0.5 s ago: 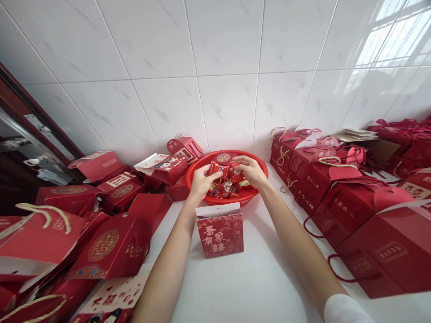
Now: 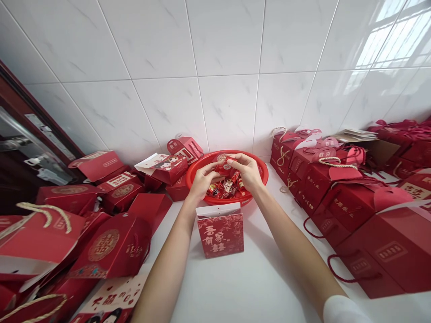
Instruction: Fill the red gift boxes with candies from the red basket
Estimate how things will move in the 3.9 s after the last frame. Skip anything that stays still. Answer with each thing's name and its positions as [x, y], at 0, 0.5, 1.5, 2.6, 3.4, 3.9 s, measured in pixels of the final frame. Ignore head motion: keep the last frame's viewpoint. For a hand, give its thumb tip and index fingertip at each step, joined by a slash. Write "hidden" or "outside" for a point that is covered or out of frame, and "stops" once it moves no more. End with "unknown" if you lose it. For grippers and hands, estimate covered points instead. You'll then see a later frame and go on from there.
red and white candy packet: [217, 169] [214, 170] [208, 168] stops
left hand: [221, 173]/[224, 163] [222, 169]/[220, 164] [223, 170]/[216, 164] stops
right hand: [227, 160]/[230, 159] [224, 164]/[227, 161] [232, 175]/[231, 183] [236, 199]/[230, 197] [235, 199]/[236, 201] [235, 188]/[235, 192]

